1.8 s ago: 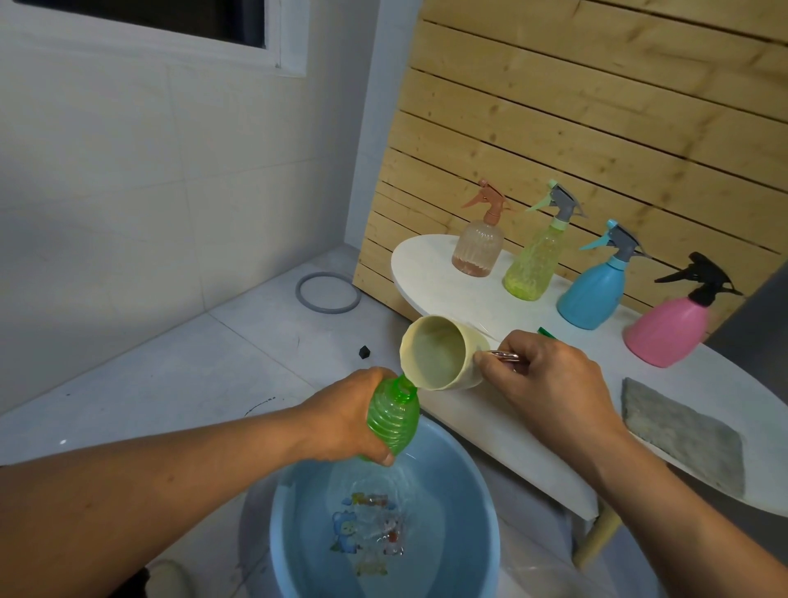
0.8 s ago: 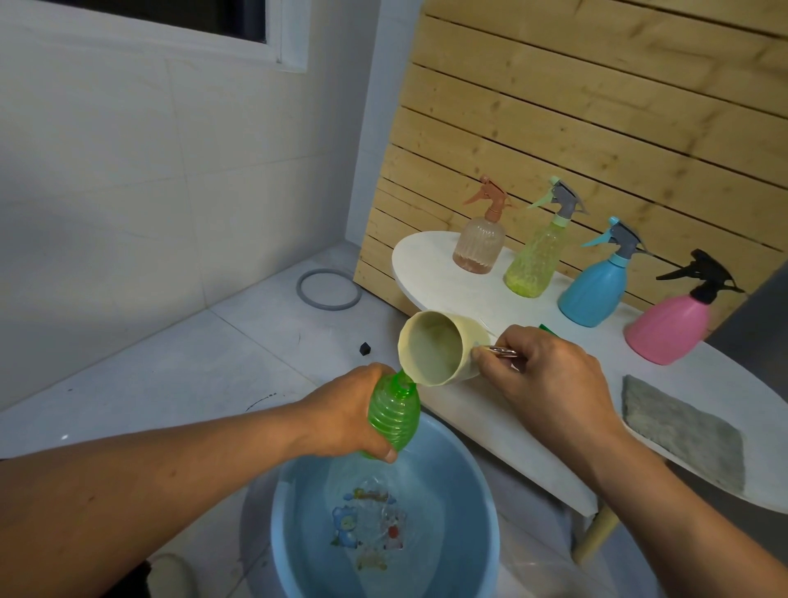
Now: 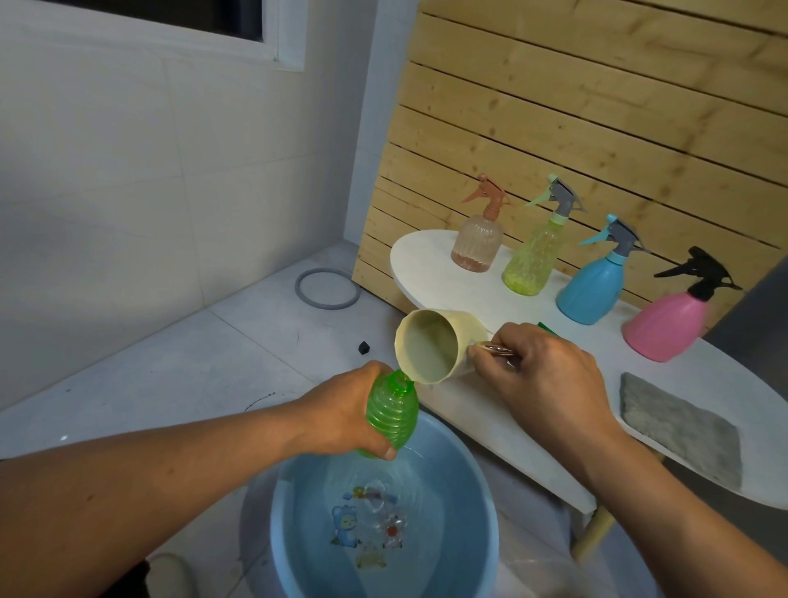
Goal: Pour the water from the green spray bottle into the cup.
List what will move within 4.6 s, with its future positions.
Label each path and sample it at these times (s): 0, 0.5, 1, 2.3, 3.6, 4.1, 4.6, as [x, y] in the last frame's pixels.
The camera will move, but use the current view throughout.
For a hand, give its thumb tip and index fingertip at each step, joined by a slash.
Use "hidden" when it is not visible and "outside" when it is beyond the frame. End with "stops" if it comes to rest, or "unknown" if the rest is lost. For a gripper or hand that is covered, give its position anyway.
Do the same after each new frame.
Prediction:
green ribbed plastic bottle: [393, 409] [393, 410] [393, 410] [392, 411] [393, 407] [393, 395] [395, 389]
cream mug with metal ring handle: [440, 346] [440, 346] [440, 344] [438, 338] [432, 326] [442, 328] [414, 451]
left hand: [398, 456]/[399, 379] [399, 457]/[400, 382] [399, 456]/[400, 382] [397, 456]/[400, 382] [399, 452]/[401, 378] [400, 436]/[395, 366] [408, 431]/[402, 364]
right hand: [476, 344]/[499, 370] [477, 345]/[504, 371] [475, 346]/[503, 372] [470, 346]/[499, 370] [470, 348]/[492, 356] [475, 323]/[479, 357] [433, 456]/[441, 482]

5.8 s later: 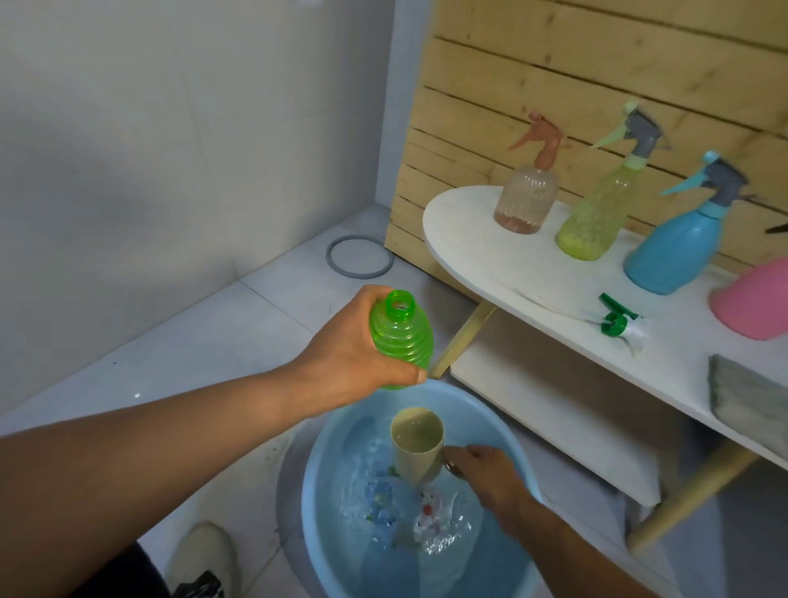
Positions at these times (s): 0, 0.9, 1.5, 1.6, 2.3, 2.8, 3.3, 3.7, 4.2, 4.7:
green ribbed plastic bottle: [403, 333] [406, 361] [419, 378] [417, 379] [412, 382] [413, 385] [415, 386] stops
cream mug with metal ring handle: [417, 445] [497, 324] [479, 324] [476, 324] [468, 321] stops
left hand: [423, 376]/[403, 304] [427, 408]/[412, 327] [442, 426]/[422, 344] [440, 426]/[420, 344] [437, 429]/[414, 345] [437, 432]/[414, 346] [440, 435]/[418, 347] stops
right hand: [443, 453]/[459, 468] [551, 320]/[580, 357] [534, 319]/[572, 364] [529, 318]/[567, 361] [524, 319]/[560, 359] [524, 321]/[556, 358] stops

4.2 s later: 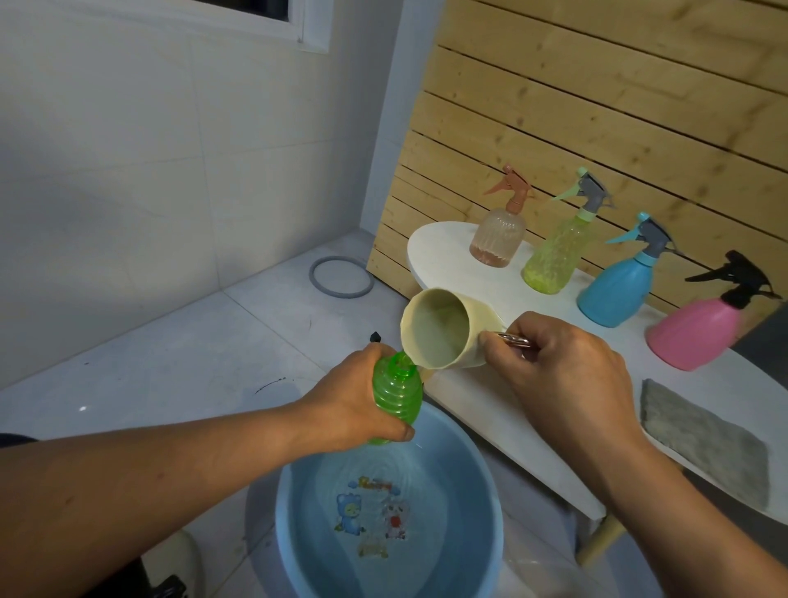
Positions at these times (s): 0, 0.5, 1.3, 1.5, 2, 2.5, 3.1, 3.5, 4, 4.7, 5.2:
green ribbed plastic bottle: [398, 391] [398, 392] [398, 393] [399, 394] [400, 395] [399, 395] [398, 396] [398, 397] [399, 395] [400, 384] [408, 376]
cream mug with metal ring handle: [447, 329] [447, 330] [448, 331] [449, 330] [449, 330] [449, 330] [449, 327] [447, 324] [447, 319] [453, 301] [424, 436]
left hand: [417, 433]/[404, 356] [419, 434]/[405, 358] [419, 435]/[406, 360] [419, 437]/[406, 361] [420, 438]/[407, 362] [419, 438]/[406, 364] [419, 440]/[407, 364] [418, 440]/[406, 363] [420, 439]/[410, 362] [419, 429]/[410, 357] [427, 419]/[414, 352]
right hand: [487, 330]/[510, 361] [486, 330]/[513, 363] [487, 333]/[515, 365] [484, 333]/[512, 362] [482, 334]/[508, 363] [482, 336]/[515, 366] [481, 337]/[511, 366] [479, 337]/[510, 364] [477, 340]/[501, 355] [495, 305]/[501, 342] [445, 430]/[448, 454]

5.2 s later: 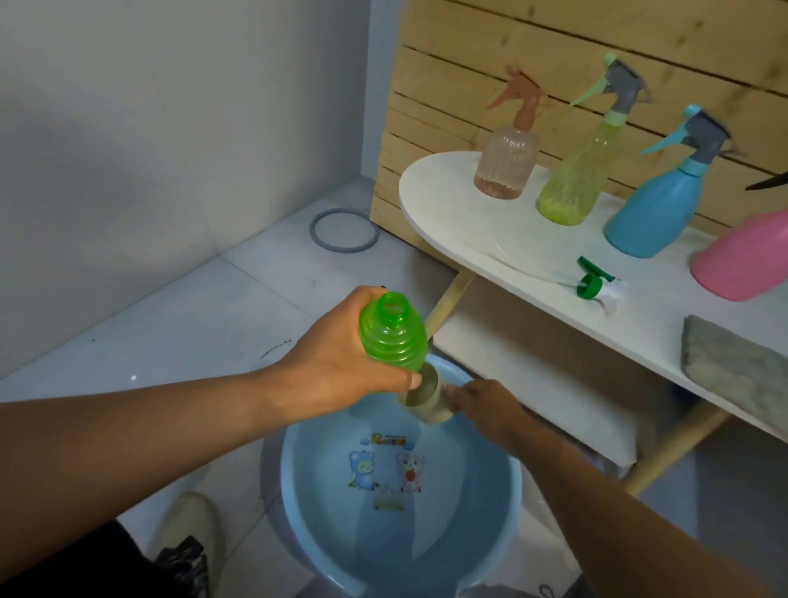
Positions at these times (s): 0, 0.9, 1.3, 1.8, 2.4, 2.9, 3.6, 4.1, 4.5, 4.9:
green ribbed plastic bottle: [393, 334] [376, 346] [369, 339] [358, 316] [369, 347] [372, 349] stops
cream mug with metal ring handle: [428, 395] [414, 444] [382, 435] [421, 355] [439, 280] [426, 281] [418, 279] stops
left hand: [417, 381]/[399, 306] [396, 390]/[382, 321] [389, 382]/[374, 311] [384, 362]/[359, 282] [388, 395]/[372, 312] [393, 397]/[377, 314] [393, 398]/[377, 314] [394, 400]/[378, 315] stops
right hand: [451, 386]/[456, 412] [425, 467]/[427, 463] [408, 432]/[417, 453] [454, 353]/[472, 375] [490, 271]/[524, 316] [480, 270]/[521, 313] [473, 270]/[514, 309] stops

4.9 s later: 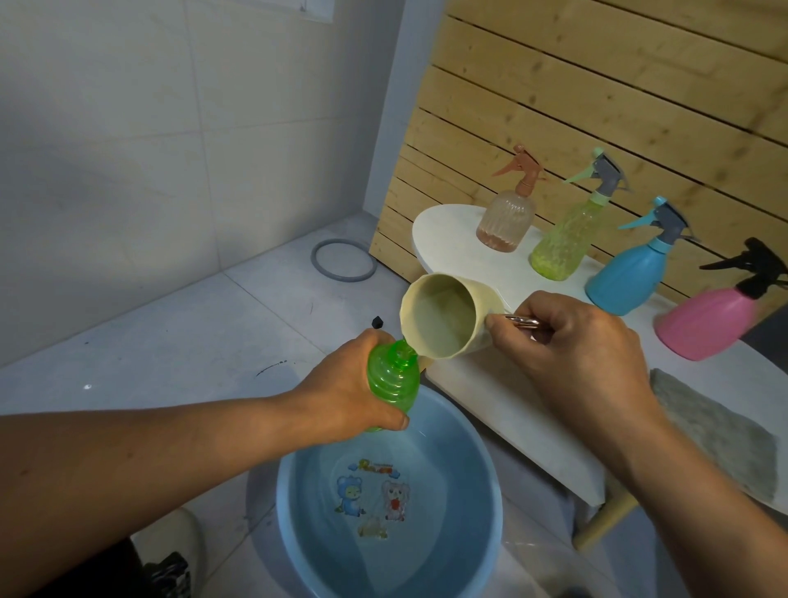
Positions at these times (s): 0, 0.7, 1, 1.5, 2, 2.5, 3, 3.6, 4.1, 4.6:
green ribbed plastic bottle: [394, 376] [395, 378] [396, 378] [396, 378] [396, 378] [396, 380] [397, 380] [397, 364] [398, 365] [406, 351]
cream mug with metal ring handle: [448, 317] [449, 316] [449, 316] [449, 316] [449, 315] [447, 314] [446, 313] [460, 347] [457, 381] [478, 333]
left hand: [412, 423]/[400, 343] [413, 424]/[402, 345] [415, 425]/[403, 345] [416, 423]/[405, 346] [417, 425]/[405, 345] [417, 426]/[404, 346] [419, 425]/[406, 346] [418, 410]/[410, 339] [419, 410]/[408, 336] [426, 395]/[411, 320]
right hand: [493, 314]/[524, 349] [494, 316]/[529, 347] [493, 316]/[526, 348] [495, 317]/[524, 349] [492, 315]/[522, 347] [490, 316]/[518, 346] [488, 317]/[519, 348] [500, 346]/[495, 379] [492, 437]/[490, 431] [517, 354]/[510, 372]

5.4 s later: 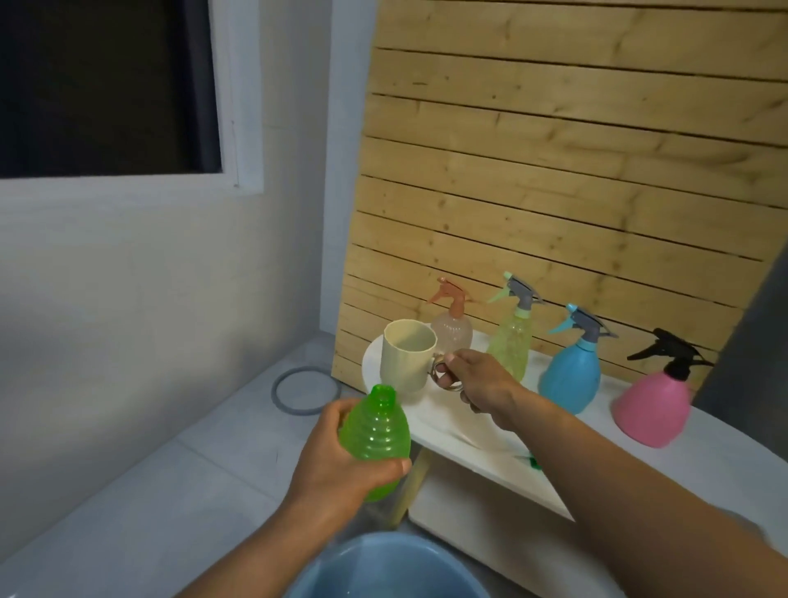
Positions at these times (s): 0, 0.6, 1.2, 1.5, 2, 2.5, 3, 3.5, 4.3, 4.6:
green ribbed plastic bottle: [376, 434] [395, 442] [396, 440] [408, 438] [432, 446] [433, 452] [420, 457] [422, 465] [424, 488] [428, 494]
cream mug with metal ring handle: [408, 356] [392, 371] stops
green and white spray head: [534, 462] [534, 462] [534, 462] [534, 462] [541, 451] [545, 378] [530, 299] [472, 314] [436, 417] [435, 426]
left hand: [408, 470]/[373, 410] [423, 480]/[391, 420] [424, 478]/[393, 418] [440, 472]/[404, 415] [466, 485]/[427, 424] [466, 490]/[427, 428] [451, 496]/[413, 430] [454, 505]/[415, 437] [456, 534]/[420, 457] [458, 536]/[423, 460]
right hand: [451, 352]/[442, 370] [430, 367]/[424, 384] [432, 353]/[431, 364] [497, 385]/[504, 394] [522, 439]/[560, 439] [525, 374]/[562, 362] [501, 317]/[544, 258] [451, 341]/[487, 264] [423, 458]/[431, 378] [440, 468]/[430, 388]

